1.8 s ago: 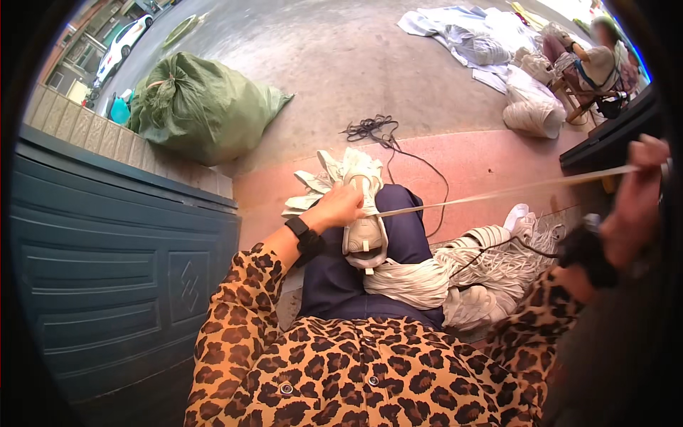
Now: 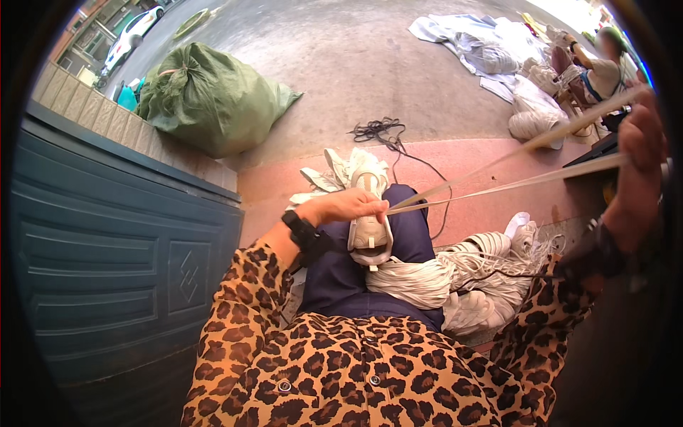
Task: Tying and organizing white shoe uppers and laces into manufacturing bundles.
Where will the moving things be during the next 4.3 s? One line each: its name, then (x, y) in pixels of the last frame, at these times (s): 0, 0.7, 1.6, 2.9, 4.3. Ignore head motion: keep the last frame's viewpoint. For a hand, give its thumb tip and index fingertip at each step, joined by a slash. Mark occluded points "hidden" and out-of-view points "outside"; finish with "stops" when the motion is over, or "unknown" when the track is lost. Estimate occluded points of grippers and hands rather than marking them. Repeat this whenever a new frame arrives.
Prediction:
flat cream shoelace: (480, 190) (305, 205) (361, 202) (371, 206) (371, 201)
left hand: (381, 203)/(376, 218) (228, 153)/(234, 156) (353, 204)/(356, 199) (360, 218)/(362, 219) (374, 216)/(365, 213)

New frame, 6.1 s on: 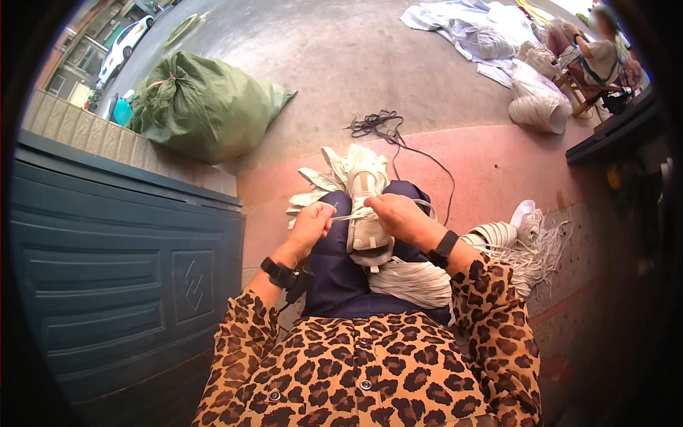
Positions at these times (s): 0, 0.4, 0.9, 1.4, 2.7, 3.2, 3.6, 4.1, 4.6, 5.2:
flat cream shoelace: (355, 215) (354, 216) (378, 212) (377, 198) (351, 219) (372, 209) (372, 209) (370, 211) stops
left hand: (328, 206)/(332, 213) (340, 209)/(340, 212) (373, 212)/(373, 209) (374, 212)/(375, 208) (230, 178)/(233, 168) (357, 214)/(356, 211) (364, 222)/(359, 216) (362, 222)/(359, 216) (359, 218)/(354, 219) (360, 217)/(353, 222)
right hand: (380, 214)/(372, 206) (378, 214)/(371, 206) (387, 214)/(387, 202) (376, 206)/(373, 199) (396, 201)/(400, 204) (384, 220)/(390, 214) (382, 213)/(391, 214) (377, 212)/(388, 216) stops

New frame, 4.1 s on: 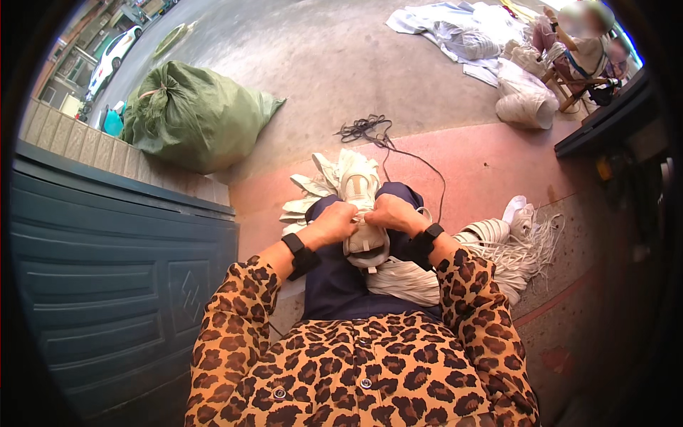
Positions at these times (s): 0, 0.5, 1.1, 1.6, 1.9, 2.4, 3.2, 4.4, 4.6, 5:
flat cream shoelace: (362, 215) (360, 214) (357, 214) (360, 217) (360, 218) (361, 216) (360, 216) (437, 201) (414, 201) (373, 215)
left hand: (355, 226)/(352, 220) (352, 222)/(347, 224) (353, 221)/(346, 227) (194, 157)/(196, 162) (160, 177)/(164, 175) (337, 230)/(336, 229) (345, 232)/(342, 228) (353, 188)/(358, 170) (339, 202)/(343, 189) (339, 216)/(341, 202)
right hand: (369, 216)/(380, 220) (367, 216)/(381, 217) (366, 216)/(378, 217) (501, 173)/(499, 175) (562, 176)/(558, 168) (393, 224)/(391, 223) (380, 228)/(388, 225) (642, 127)/(630, 147) (507, 130)/(496, 139) (355, 230)/(357, 229)

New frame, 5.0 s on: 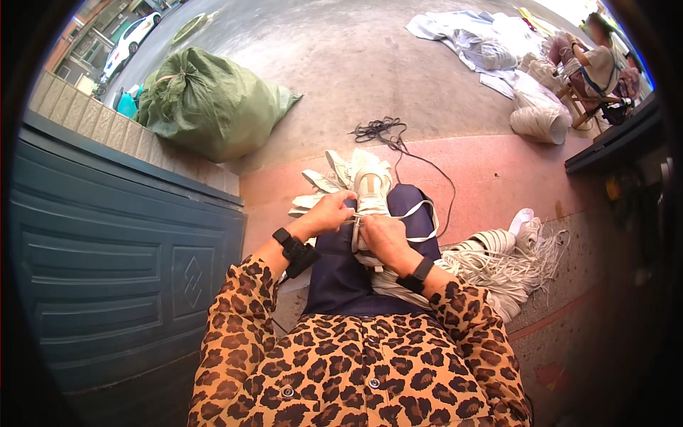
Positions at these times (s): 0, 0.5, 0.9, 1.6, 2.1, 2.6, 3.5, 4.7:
flat cream shoelace: (384, 215) (369, 206) (406, 185) (384, 213) (374, 219) (373, 215) (372, 215) (392, 206)
left hand: (351, 213)/(354, 199) (351, 213)/(356, 201) (392, 219)/(400, 211) (261, 159)/(265, 169) (346, 228)/(344, 232) (351, 229)/(346, 230) (358, 234)/(351, 232) (380, 211)/(379, 209)
right hand: (365, 229)/(367, 228) (396, 185)/(410, 197) (544, 55)/(541, 89) (578, 149)/(576, 160) (405, 230)/(404, 233) (401, 228)/(400, 226) (396, 230)/(398, 227) (400, 230)/(403, 227)

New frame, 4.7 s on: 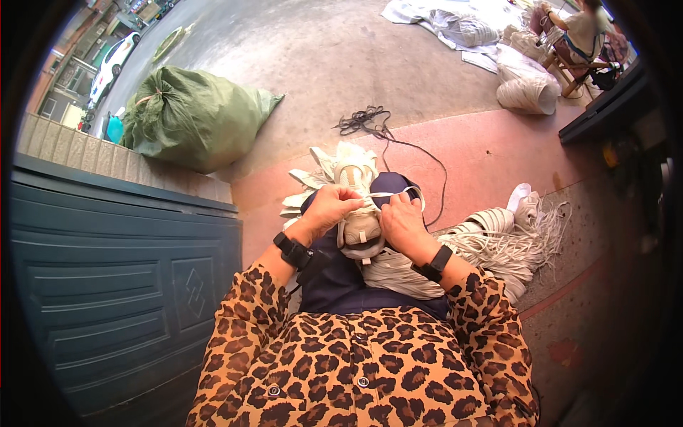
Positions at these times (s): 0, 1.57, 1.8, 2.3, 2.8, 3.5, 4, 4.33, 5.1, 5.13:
flat cream shoelace: (374, 196) (416, 200) (379, 207) (350, 207) (343, 209) (345, 206) (355, 210) stops
left hand: (361, 203)/(360, 201) (346, 183)/(350, 174) (334, 208)/(333, 205) (332, 218)/(331, 218) (320, 211)/(320, 206) (252, 148)/(256, 148) (328, 221)/(331, 225) (328, 227)/(327, 226) (341, 225)/(334, 226) (340, 226)/(332, 227)
right hand: (385, 220)/(388, 217) (573, 130)/(569, 109) (489, 118)/(479, 115) (349, 225)/(353, 224) (385, 178)/(392, 196) (482, 105)/(479, 116) (388, 218)/(390, 219) (382, 221)/(380, 218) (378, 219)/(382, 216) (377, 220)/(381, 216)

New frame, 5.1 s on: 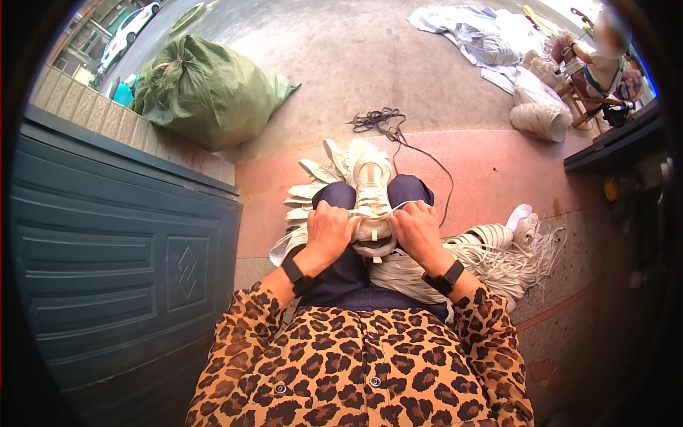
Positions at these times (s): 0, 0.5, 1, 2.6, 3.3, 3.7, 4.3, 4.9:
cream shoe upper: (374, 210) (374, 209) (377, 211) (398, 199) stops
flat cream shoelace: (372, 207) (374, 206) (374, 202) (403, 206) stops
nested stack of cream shoe uppers: hidden hidden hidden (308, 223) (326, 218) (321, 216) (291, 231) (284, 239)
left hand: (357, 223)/(349, 222) (351, 227)/(356, 221) (363, 181)/(360, 175) (252, 230)/(254, 231) (305, 245)/(302, 231) (304, 249)/(305, 252) (264, 208)/(262, 221) (244, 224)/(236, 224)
right hand: (394, 221)/(399, 217) (401, 224)/(397, 223) (399, 180)/(403, 168) (319, 222)/(323, 222) (321, 218)/(324, 222) (319, 215)/(319, 214) (291, 240)/(284, 224) (299, 260)/(290, 258)

